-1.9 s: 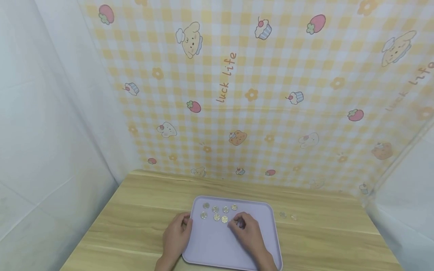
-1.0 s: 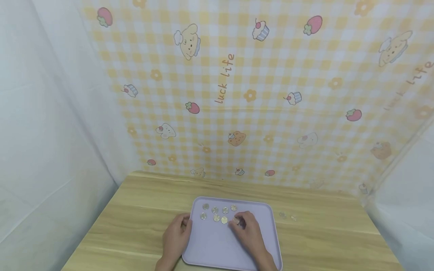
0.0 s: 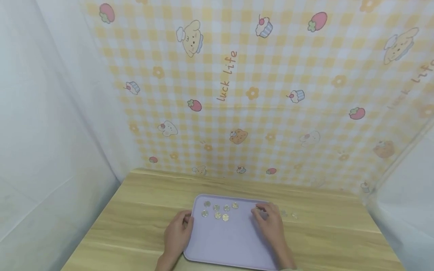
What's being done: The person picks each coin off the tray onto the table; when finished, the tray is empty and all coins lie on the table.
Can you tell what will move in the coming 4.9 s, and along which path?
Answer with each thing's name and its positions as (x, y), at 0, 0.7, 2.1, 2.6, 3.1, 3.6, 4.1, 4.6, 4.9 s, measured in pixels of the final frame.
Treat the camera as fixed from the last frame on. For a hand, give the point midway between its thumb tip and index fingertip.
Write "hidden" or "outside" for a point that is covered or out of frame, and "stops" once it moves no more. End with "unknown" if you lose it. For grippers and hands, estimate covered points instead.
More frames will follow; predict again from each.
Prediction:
metal coin: (258, 210) hidden (306, 216) (306, 216) (305, 216) hidden hidden hidden hidden
right hand: (252, 210) (286, 210) (307, 214) (306, 216) (305, 216) (306, 214) (313, 212) (312, 211) (307, 210)

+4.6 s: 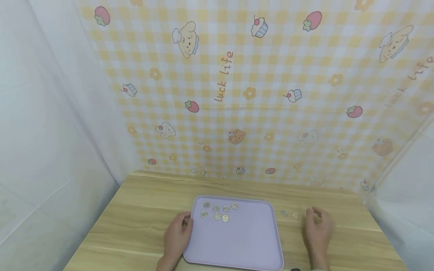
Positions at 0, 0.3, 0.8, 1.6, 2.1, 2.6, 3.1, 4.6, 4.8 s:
right hand: (312, 210) (306, 210) (300, 210) (282, 209) (274, 210) (267, 210) (263, 211) (236, 213) (227, 215)

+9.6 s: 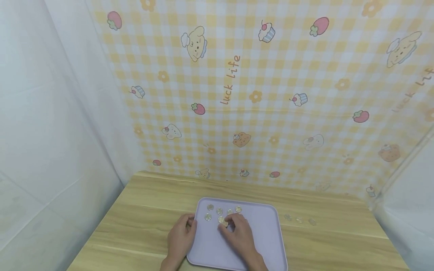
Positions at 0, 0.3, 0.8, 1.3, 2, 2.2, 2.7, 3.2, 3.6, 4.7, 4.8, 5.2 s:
metal coin: (225, 224) (224, 224) (225, 224) (234, 220) (247, 214) (249, 213) (256, 211) (278, 209) hidden hidden hidden hidden
right hand: (219, 226) (218, 227) (219, 227) (229, 222) (242, 215) (244, 215) (252, 212) (274, 208) (290, 208) (324, 221) unknown

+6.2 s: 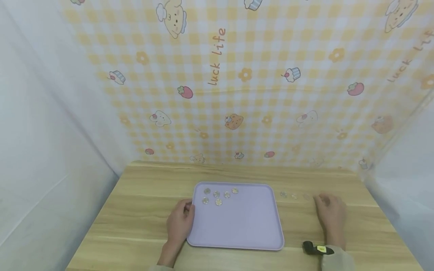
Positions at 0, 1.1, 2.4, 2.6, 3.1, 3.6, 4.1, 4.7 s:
right hand: (318, 198) (328, 195) (295, 182) (291, 182) (271, 184) (260, 187) (244, 191) (234, 193)

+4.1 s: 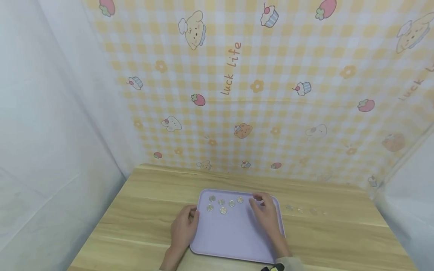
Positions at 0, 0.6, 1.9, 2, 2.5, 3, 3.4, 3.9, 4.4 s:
right hand: (250, 199) (240, 201) (238, 205) stops

